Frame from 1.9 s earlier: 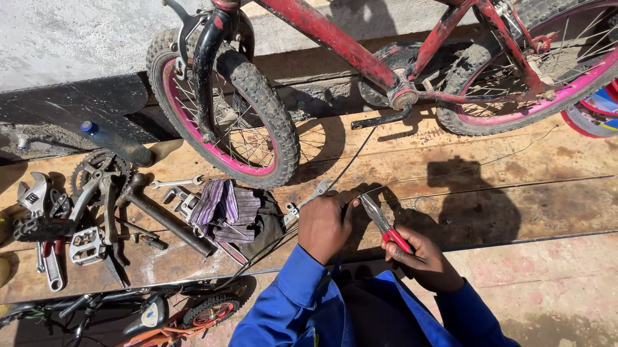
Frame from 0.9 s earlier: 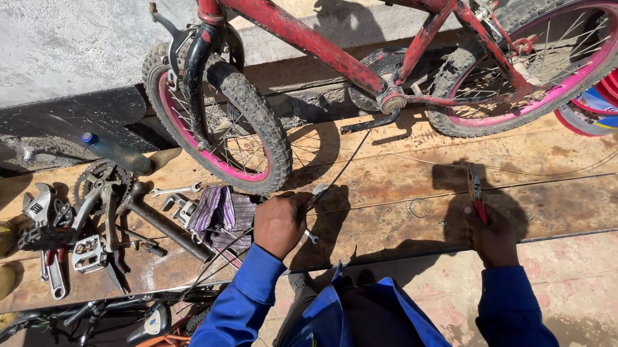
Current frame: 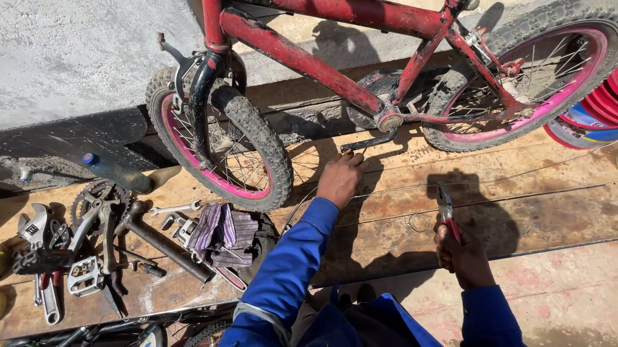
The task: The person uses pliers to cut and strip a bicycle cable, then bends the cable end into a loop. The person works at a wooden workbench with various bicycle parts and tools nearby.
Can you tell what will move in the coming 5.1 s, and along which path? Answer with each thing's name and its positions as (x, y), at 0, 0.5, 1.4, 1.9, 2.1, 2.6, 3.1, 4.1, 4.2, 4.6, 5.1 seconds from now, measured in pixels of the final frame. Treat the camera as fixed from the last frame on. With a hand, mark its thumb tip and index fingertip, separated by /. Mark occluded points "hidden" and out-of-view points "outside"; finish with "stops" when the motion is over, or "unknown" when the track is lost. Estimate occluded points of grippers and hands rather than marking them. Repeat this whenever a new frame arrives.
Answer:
red-handled pliers: (447, 215) (479, 215) (423, 212) (377, 240) (373, 239) (381, 256) stops
thin steel bicycle cable: (473, 184) (499, 182) (441, 174) (440, 182) (422, 201) (359, 234) (369, 239) (385, 258) (378, 253) (364, 250) (396, 261)
left hand: (355, 174)/(365, 169) (386, 189)/(394, 178) (343, 197)/(351, 199) (354, 207)/(363, 208) (352, 214)/(362, 216) (358, 227)/(370, 229) (364, 230)/(374, 232) (377, 246)/(380, 244) (369, 242)/(373, 245) (366, 245)/(367, 251) (376, 248)/(378, 251)
right hand: (441, 227)/(438, 236) (465, 229)/(464, 241) (418, 226)/(418, 234) (374, 253)/(384, 256) (374, 251)/(381, 240) (376, 229)/(369, 230) (381, 223)/(378, 228) (399, 246)/(393, 251) (398, 246)/(391, 248) (386, 243)/(377, 239) (391, 251)/(374, 257)

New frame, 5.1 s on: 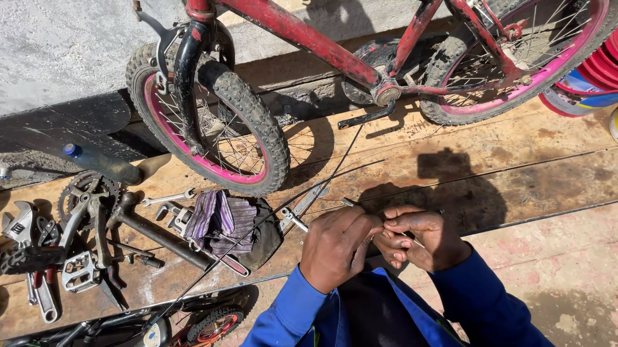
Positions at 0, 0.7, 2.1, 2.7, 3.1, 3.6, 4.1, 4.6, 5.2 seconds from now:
thin steel bicycle cable: (398, 232) (382, 223) (389, 214) (384, 216) (383, 221) (385, 219) (380, 217) (379, 216) (378, 224)
left hand: (373, 225)/(375, 228) (378, 219)/(375, 223) (381, 218)/(377, 213) (379, 216)/(381, 224) (382, 222)/(381, 224) (377, 225)/(371, 231) (363, 212)/(366, 216) (366, 214)/(366, 216) (373, 225)/(372, 223)
right hand: (388, 227)/(370, 234) (384, 222)/(387, 227) (404, 210)/(391, 224) (391, 223)/(385, 230) (387, 220)/(391, 233) (396, 215)/(392, 224) (399, 224)/(393, 217) (391, 229)/(388, 216) (386, 225)/(381, 222)

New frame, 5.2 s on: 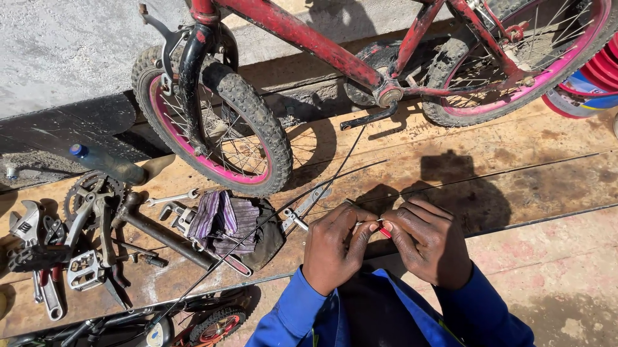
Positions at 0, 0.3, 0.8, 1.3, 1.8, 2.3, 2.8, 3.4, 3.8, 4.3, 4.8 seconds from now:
red-handled pliers: (384, 232) (384, 232) (368, 219) (397, 218) (439, 221) (430, 213) (414, 208) (416, 212) (415, 217) (414, 221) (413, 216)
thin steel bicycle cable: (380, 221) (379, 218) (360, 217) (373, 213) (420, 177) (413, 164) (391, 174) (396, 178) (395, 184) stops
left hand: (374, 222)/(374, 220) (360, 221)/(363, 220) (341, 214)/(364, 226) (354, 203)/(363, 216) (393, 183)/(392, 186) (391, 174)/(391, 174) (378, 178)/(388, 181) (380, 184)/(391, 192) (380, 187)/(392, 197) (374, 191)/(386, 201) (379, 187)/(389, 202)
right hand: (388, 222)/(382, 219) (420, 207)/(389, 208) (372, 232)/(381, 221) (397, 230)/(404, 234) (438, 255)/(425, 237) (423, 237)/(419, 221) (401, 229)/(417, 214) (405, 231)/(425, 224) (406, 239)/(423, 236) (409, 249)/(414, 245) (409, 243)/(416, 242)

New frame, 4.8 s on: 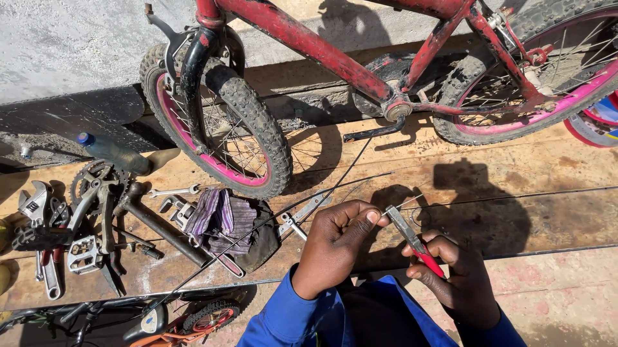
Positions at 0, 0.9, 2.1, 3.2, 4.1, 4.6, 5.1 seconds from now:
red-handled pliers: (413, 241) (410, 244) (406, 244) (404, 247) (409, 254) (423, 264) (430, 265)
thin steel bicycle cable: (394, 209) (383, 213) (381, 211) (383, 212) (384, 212) (379, 225) (381, 225)
left hand: (378, 212)/(388, 227) (376, 219)/(376, 223) (367, 214)/(371, 220) (362, 218)/(371, 218) (367, 228)/(367, 226) (373, 230)/(366, 229) (371, 227)/(375, 223)
right hand: (407, 268)/(414, 268) (403, 266)/(415, 268) (399, 266)/(404, 263) (392, 271)/(403, 260) (417, 280)/(402, 273) (438, 277)/(419, 293) (446, 276)/(431, 298)

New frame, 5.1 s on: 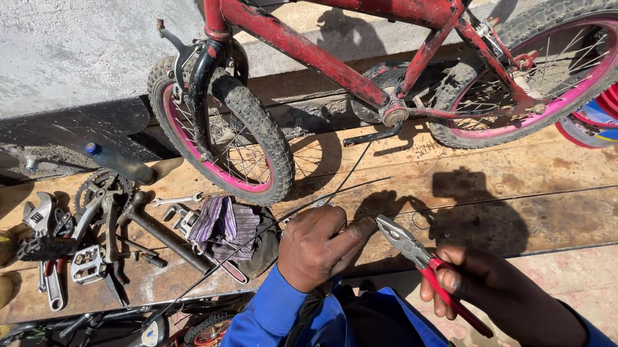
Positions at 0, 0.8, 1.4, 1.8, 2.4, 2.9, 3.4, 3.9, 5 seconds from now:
red-handled pliers: (425, 262) (425, 265) (427, 269) (435, 246) (419, 238) (414, 238) (416, 239) (418, 237) (417, 243)
thin steel bicycle cable: (377, 224) (377, 232) (379, 236) (388, 199) (395, 206) (394, 206) (395, 205) (389, 199) (398, 206)
left hand: (366, 225)/(369, 222) (365, 229)/(361, 233) (369, 237)/(366, 238) (364, 210)/(371, 208) (373, 211)/(381, 213) (377, 214)/(386, 211) (379, 220)/(387, 217) (372, 213)/(378, 212) (383, 213)/(390, 212)
right hand: (440, 272)/(427, 295) (424, 287)/(403, 265) (426, 290)/(409, 269) (435, 270)/(429, 269) (408, 257)/(429, 240) (400, 245)/(431, 259) (402, 254)/(399, 246) (403, 255)/(413, 244) (406, 265)/(417, 257)

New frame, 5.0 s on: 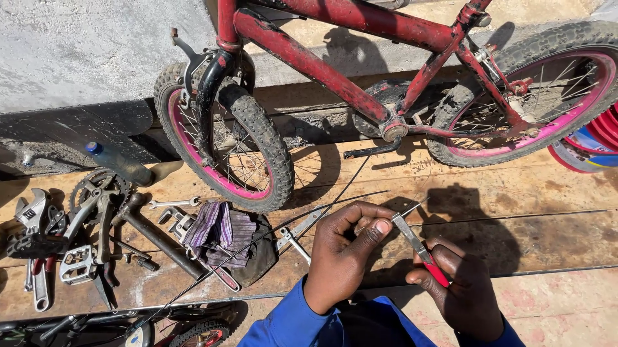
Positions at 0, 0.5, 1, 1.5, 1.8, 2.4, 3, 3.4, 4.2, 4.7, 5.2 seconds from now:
red-handled pliers: (420, 251) (414, 252) (410, 258) (412, 268) (412, 253) (392, 248) (403, 230) (385, 218) stops
thin steel bicycle cable: (401, 215) (395, 214) (392, 220) (393, 228) (381, 220) (371, 213) (372, 212) (377, 219) (369, 233) (382, 234) (385, 241)
left hand: (388, 220)/(395, 219) (382, 224)/(386, 226) (379, 229)/(380, 233) (379, 236)/(380, 238) (364, 231)/(366, 234) (355, 228)/(362, 227) (356, 223)/(360, 229) (361, 228)/(365, 230) (359, 230)/(361, 234) (369, 236)/(372, 234) (378, 241)/(381, 245)
right hand: (406, 274)/(417, 266) (403, 273)/(412, 262) (401, 276)/(413, 264) (401, 288)/(417, 281) (404, 268)/(407, 261) (390, 258)/(412, 269) (399, 240)/(414, 248) (424, 215)/(424, 213) (378, 244)/(381, 249) (403, 240)/(407, 234) (391, 247)/(387, 243)

